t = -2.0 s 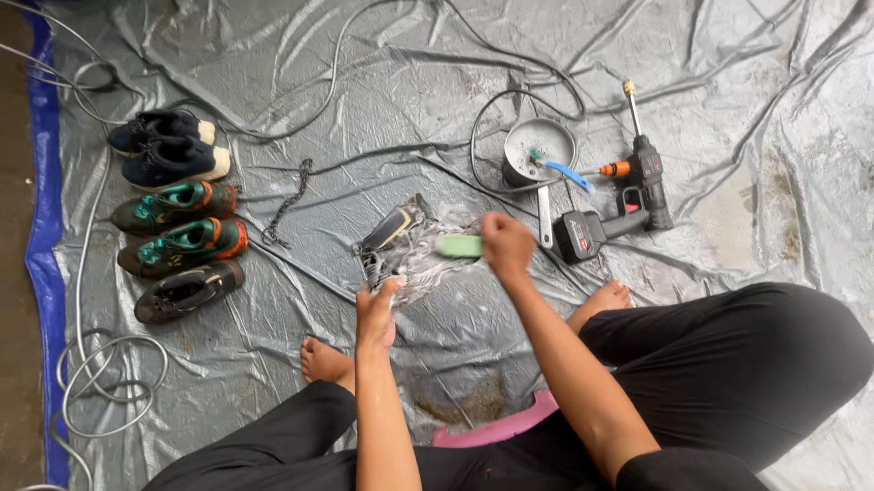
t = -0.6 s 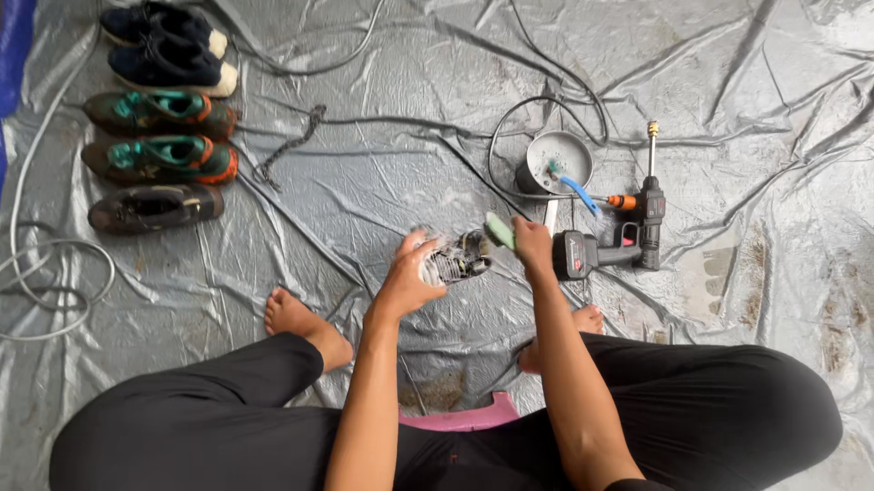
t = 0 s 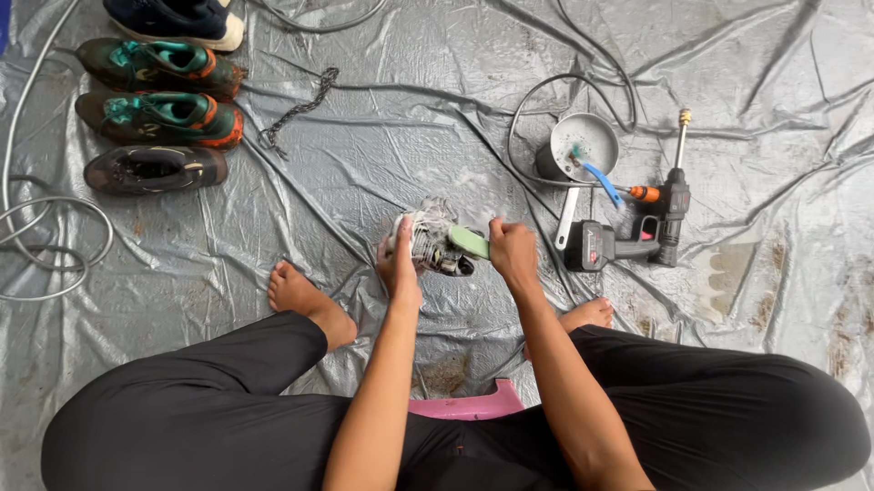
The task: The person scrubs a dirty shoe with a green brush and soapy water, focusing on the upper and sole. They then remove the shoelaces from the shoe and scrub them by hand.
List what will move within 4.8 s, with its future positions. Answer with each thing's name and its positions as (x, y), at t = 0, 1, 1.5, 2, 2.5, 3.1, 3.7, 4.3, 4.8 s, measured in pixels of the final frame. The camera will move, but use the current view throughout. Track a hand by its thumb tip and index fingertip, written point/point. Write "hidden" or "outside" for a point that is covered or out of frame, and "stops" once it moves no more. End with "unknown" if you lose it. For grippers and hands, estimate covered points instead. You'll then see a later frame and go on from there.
soapy black shoe: (432, 240) (418, 257) (435, 252) (453, 251) (433, 246) (445, 236) (430, 223) stops
green scrub brush: (468, 241) (439, 267) (452, 254) (484, 235) (564, 169) (563, 158) (438, 239) (444, 239) (432, 232)
left hand: (406, 223)/(386, 236) (372, 244)/(382, 254) (405, 236)/(406, 242) (403, 229)/(426, 235) (374, 247)/(410, 260) (456, 243)/(427, 252) (408, 242)/(408, 240) (412, 224)/(418, 228) (413, 223)/(421, 227)
right hand: (494, 222)/(488, 246) (463, 264)/(468, 241) (481, 230)/(476, 254) (514, 210)/(510, 233) (580, 165)/(592, 178) (560, 168)/(565, 165) (433, 247)/(436, 239) (439, 249)/(445, 240) (425, 244)/(431, 235)

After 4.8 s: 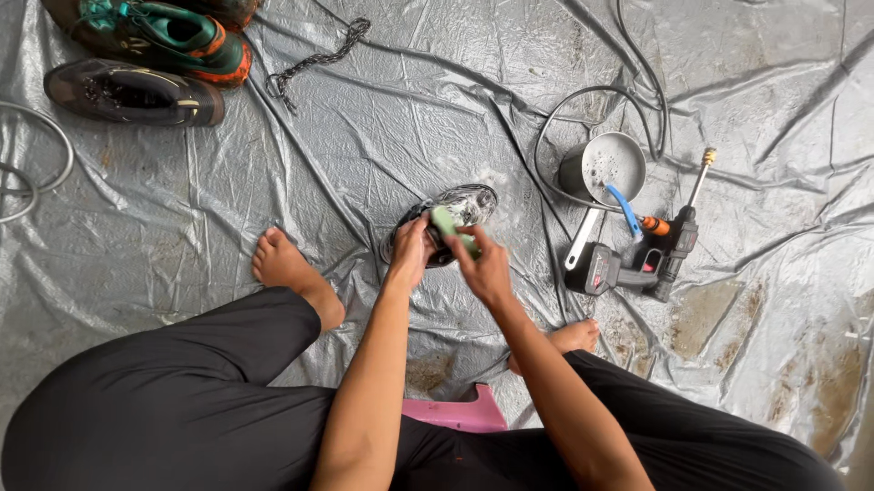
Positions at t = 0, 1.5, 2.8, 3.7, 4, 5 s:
green scrub brush: (452, 229) (457, 216) (451, 244) (467, 227) (468, 219) (448, 210)
right hand: (444, 241)/(449, 232) (449, 226)/(456, 224) (447, 254)/(455, 250) (450, 237)/(457, 232) (462, 231)/(468, 227) (446, 220)/(446, 206)

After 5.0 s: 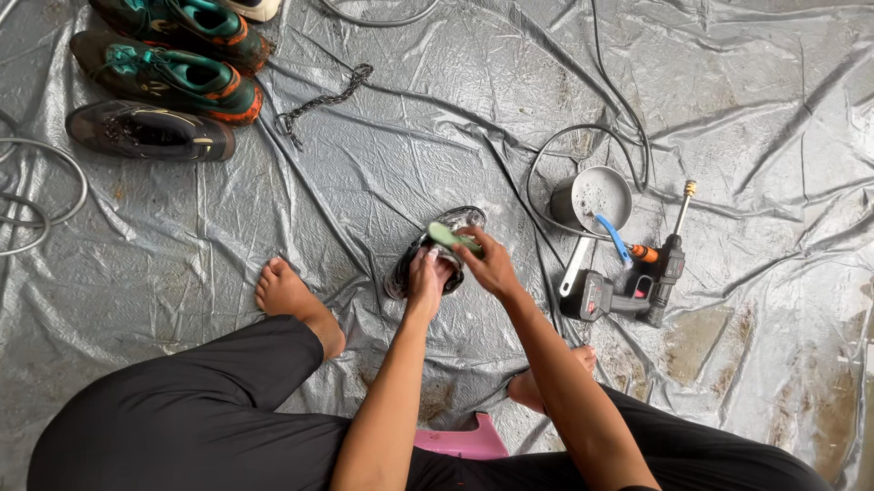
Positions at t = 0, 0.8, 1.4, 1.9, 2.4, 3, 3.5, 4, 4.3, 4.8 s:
soapy black shoe: (437, 248) (441, 247) (441, 248) (444, 256) (451, 265) (457, 258) (452, 261) (457, 258) (456, 264) (462, 264)
green scrub brush: (451, 237) (452, 241) (462, 237) (464, 237) (495, 265) (475, 274) (497, 262) (476, 272) (580, 238) (624, 202)
left hand: (432, 248)/(435, 245) (452, 265)/(441, 244) (457, 262)/(443, 242) (448, 262)/(442, 249) (449, 278)/(445, 263) (435, 262)/(440, 252) (439, 252)/(443, 253) (435, 247)/(440, 252) (450, 251)/(445, 266) (430, 308)/(412, 236)
right hand: (449, 247)/(449, 234) (449, 240)/(457, 235) (462, 234)/(473, 239) (461, 234)/(470, 245) (476, 270)/(487, 259) (452, 277)/(458, 266) (475, 268)/(480, 260) (459, 282)/(462, 269) (561, 245)/(572, 235) (604, 208)/(609, 194)

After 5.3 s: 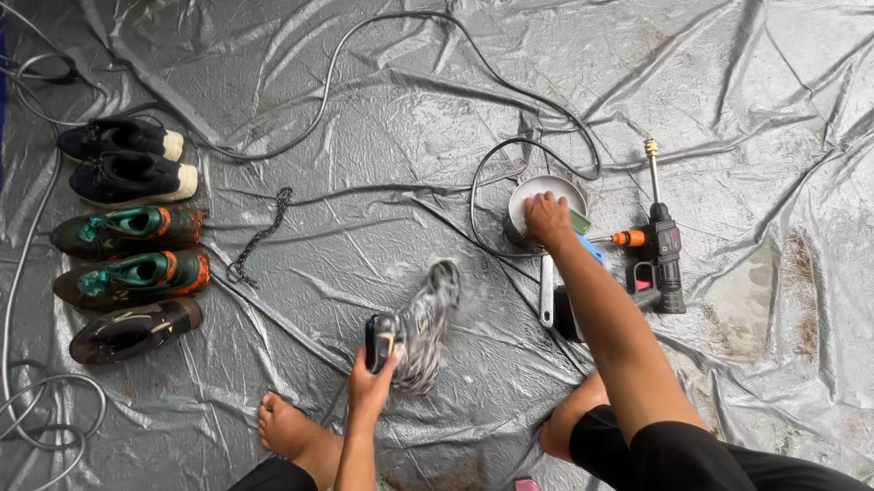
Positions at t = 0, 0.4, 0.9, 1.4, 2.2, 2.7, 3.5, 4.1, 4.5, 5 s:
soapy black shoe: (418, 330) (408, 326) (434, 312) (433, 319) (427, 341) (435, 324) (428, 335) (429, 333) stops
dark brown scrub brush: hidden (542, 204) (460, 298) (435, 315) (430, 352) (401, 374) (429, 348) (429, 365) (401, 323) (409, 314)
left hand: (398, 352)/(384, 349) (373, 340)/(409, 352) (389, 335)/(419, 343) (442, 367)/(415, 325) (439, 388)/(396, 352) (431, 367)/(404, 346) (440, 377)/(400, 346) (437, 379)/(402, 348) (434, 378)/(401, 350) (442, 375)/(407, 348)
right hand: (527, 229)/(534, 211) (535, 216)/(550, 204) (445, 302)/(453, 286) (436, 320)/(446, 306) (429, 362)/(432, 340) (399, 392)/(399, 367) (424, 361)/(436, 345) (429, 380)/(436, 358) (397, 328)/(406, 313) (403, 320)/(409, 306)

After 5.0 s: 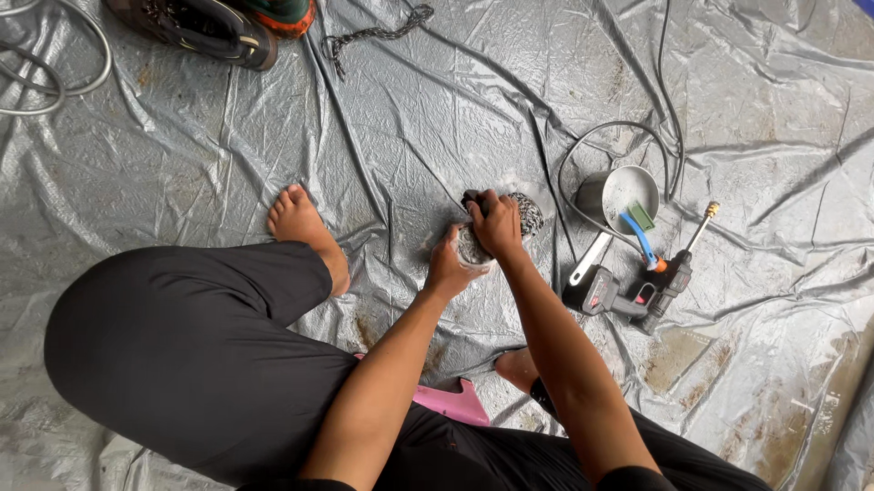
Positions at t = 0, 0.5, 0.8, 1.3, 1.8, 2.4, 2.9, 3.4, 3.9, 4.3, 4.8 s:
soapy black shoe: (497, 226) (500, 227) (498, 228) (495, 226) (497, 226) (495, 226) (499, 228) (490, 213) (492, 222) (489, 225) (468, 212)
dark brown scrub brush: (475, 203) (481, 207) (491, 250) (492, 240) (482, 223) (493, 243) (472, 236) (505, 219) (509, 250) (521, 262) (510, 262)
left hand: (490, 268)/(468, 228) (492, 270)/(470, 228) (489, 263)/(466, 229) (485, 265)/(464, 228) (480, 263)/(458, 229) (488, 260)/(463, 228) (488, 262)/(465, 234) (494, 259)/(471, 221) (494, 281)/(479, 229) (495, 288)/(477, 230) (487, 271)/(457, 218)
right hand: (469, 204)/(479, 196) (473, 210)/(487, 204) (485, 258)/(497, 248) (480, 241)/(491, 233) (474, 225)/(484, 216) (483, 247)/(492, 234) (470, 247)/(472, 231) (509, 224)/(510, 208) (488, 252)/(506, 235) (505, 262)/(519, 247) (491, 262)/(506, 248)

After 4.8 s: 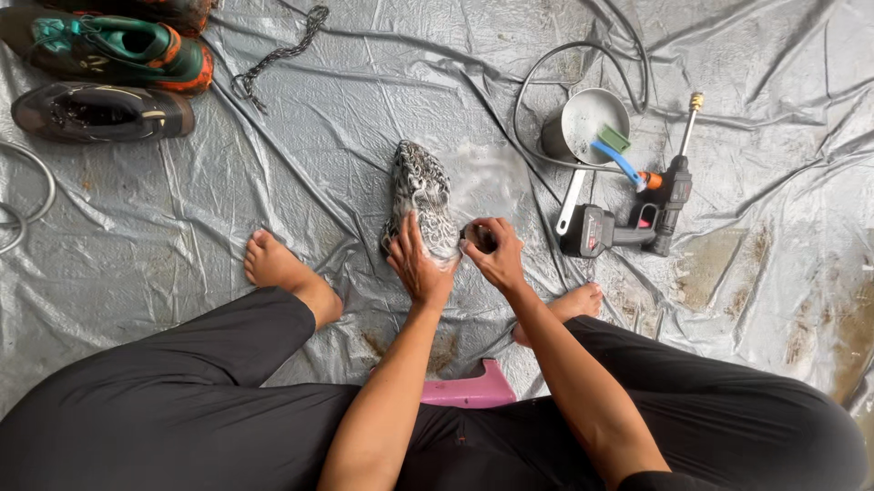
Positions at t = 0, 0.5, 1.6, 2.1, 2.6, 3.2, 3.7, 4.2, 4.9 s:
soapy black shoe: (422, 202) (413, 196) (414, 200) (422, 220) (417, 202) (410, 191) (407, 186) (407, 181) (416, 173)
dark brown scrub brush: (479, 237) (456, 238) (461, 227) (470, 238) (456, 231) (471, 220) (451, 216) (441, 209) (442, 205)
left hand: (462, 253)/(412, 213) (445, 248)/(411, 214) (418, 222)/(442, 241) (425, 248)/(453, 253) (423, 223)/(455, 228) (407, 221)/(440, 228) (415, 204)/(437, 221) (403, 189)/(437, 206) (409, 206)/(439, 217)
right hand: (460, 245)/(471, 225) (435, 247)/(445, 225) (448, 221)/(456, 212) (450, 233)/(464, 226) (432, 231)/(448, 220) (447, 217)/(463, 208) (429, 214)/(442, 202) (415, 209)/(431, 193) (414, 207)/(435, 193)

